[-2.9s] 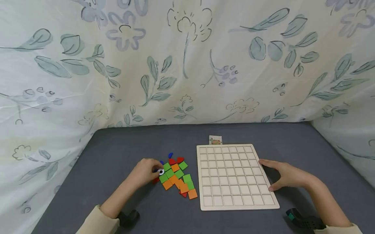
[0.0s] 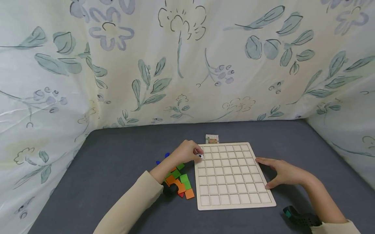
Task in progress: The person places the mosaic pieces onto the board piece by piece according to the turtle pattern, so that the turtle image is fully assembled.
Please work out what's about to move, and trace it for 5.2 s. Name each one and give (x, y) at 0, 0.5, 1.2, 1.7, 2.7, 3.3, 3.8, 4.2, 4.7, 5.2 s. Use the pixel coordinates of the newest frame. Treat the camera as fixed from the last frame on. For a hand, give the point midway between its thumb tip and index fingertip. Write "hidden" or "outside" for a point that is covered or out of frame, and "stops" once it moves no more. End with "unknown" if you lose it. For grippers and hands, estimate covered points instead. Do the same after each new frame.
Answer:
left hand: (204, 159) (205, 160) (202, 154) (183, 162) (154, 161) (165, 180) stops

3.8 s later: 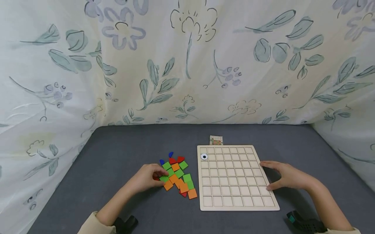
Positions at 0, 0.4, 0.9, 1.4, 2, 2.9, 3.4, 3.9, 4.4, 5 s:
green square tile: (164, 179) (164, 179) (164, 179) (165, 179) (163, 174) (198, 165) (204, 163) stops
left hand: (168, 180) (167, 180) (167, 181) (168, 182) (166, 176) (201, 169) (207, 166) (207, 166) (210, 166) (197, 160)

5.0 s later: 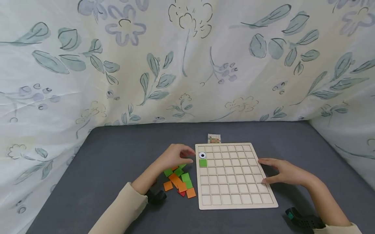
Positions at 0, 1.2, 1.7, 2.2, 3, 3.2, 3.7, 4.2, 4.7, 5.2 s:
red quarter-circle tile: hidden (179, 158) (180, 156) (180, 157) (179, 156) (179, 156) (185, 150) (205, 151) (211, 152) (210, 151)
left hand: (195, 159) (183, 159) (184, 158) (183, 159) (183, 159) (184, 158) (191, 152) (211, 153) (217, 155) (216, 156)

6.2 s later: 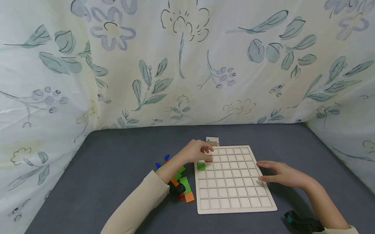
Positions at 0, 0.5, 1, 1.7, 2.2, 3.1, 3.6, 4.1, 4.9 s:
green square tile: (182, 169) (182, 169) (182, 169) (180, 169) (181, 168) (182, 167) (183, 164) (202, 165) (209, 165)
left hand: (214, 156) (187, 161) (180, 166) (185, 171) (185, 170) (187, 168) (188, 165) (207, 167) (215, 168)

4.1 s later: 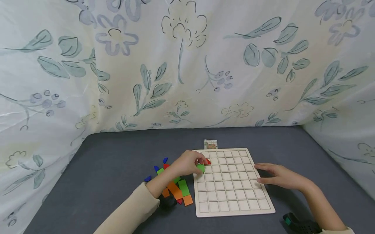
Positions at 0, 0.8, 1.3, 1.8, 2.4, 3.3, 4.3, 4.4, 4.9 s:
green square tile: (201, 168) (208, 168) stops
left hand: (206, 170) (214, 171) (214, 171) (211, 166) (175, 172) (164, 175) (165, 174) (165, 174) (163, 171)

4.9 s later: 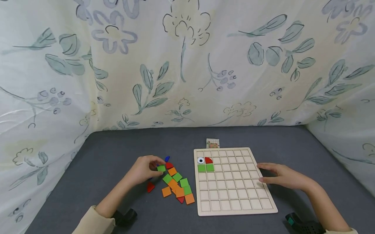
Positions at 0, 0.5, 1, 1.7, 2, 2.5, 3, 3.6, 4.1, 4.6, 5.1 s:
green square tile: (161, 168) (178, 167) (198, 167) (208, 173) (210, 175) stops
left hand: (165, 170) (182, 169) (203, 168) (213, 176) (215, 178) (215, 177) (216, 177) (191, 169) (162, 173) (154, 187) (153, 190)

